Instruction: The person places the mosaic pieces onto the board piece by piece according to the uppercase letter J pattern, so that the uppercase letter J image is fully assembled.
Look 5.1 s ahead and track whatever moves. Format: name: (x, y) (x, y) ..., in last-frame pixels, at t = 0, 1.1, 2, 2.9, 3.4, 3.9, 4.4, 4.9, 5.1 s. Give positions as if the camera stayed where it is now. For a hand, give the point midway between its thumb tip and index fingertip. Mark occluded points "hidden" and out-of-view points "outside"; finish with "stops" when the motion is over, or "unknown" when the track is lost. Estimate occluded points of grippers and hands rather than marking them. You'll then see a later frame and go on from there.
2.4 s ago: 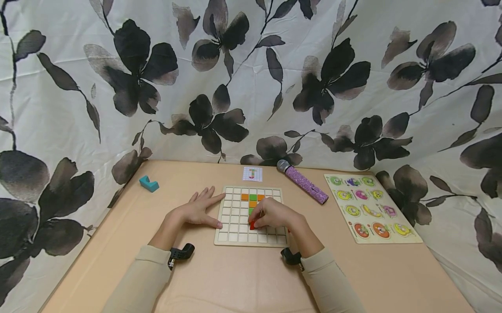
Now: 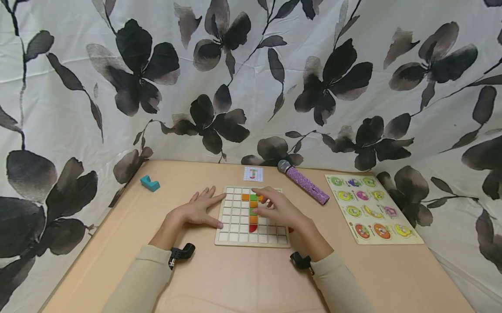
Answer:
red quarter-circle mosaic piece: (291, 228) (291, 228) (291, 227) (291, 228) (291, 227) (291, 225) (288, 216) (277, 211) (271, 211)
right hand: (250, 203) (284, 209) (289, 228) (289, 230) (289, 230) (289, 229) (285, 222) (275, 215) (269, 215)

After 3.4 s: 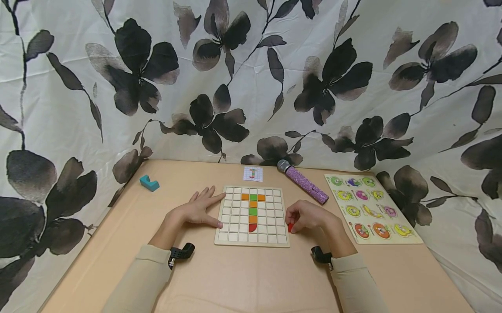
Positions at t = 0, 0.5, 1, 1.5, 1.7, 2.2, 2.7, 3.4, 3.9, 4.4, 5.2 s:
red quarter-circle mosaic piece: (290, 227) (290, 225) (288, 216) (277, 211) (271, 211) (261, 212) (253, 216) (246, 223) (246, 226) (244, 226) hidden
right hand: (289, 230) (289, 228) (285, 221) (275, 215) (269, 214) (259, 216) (251, 221) (244, 228) stops

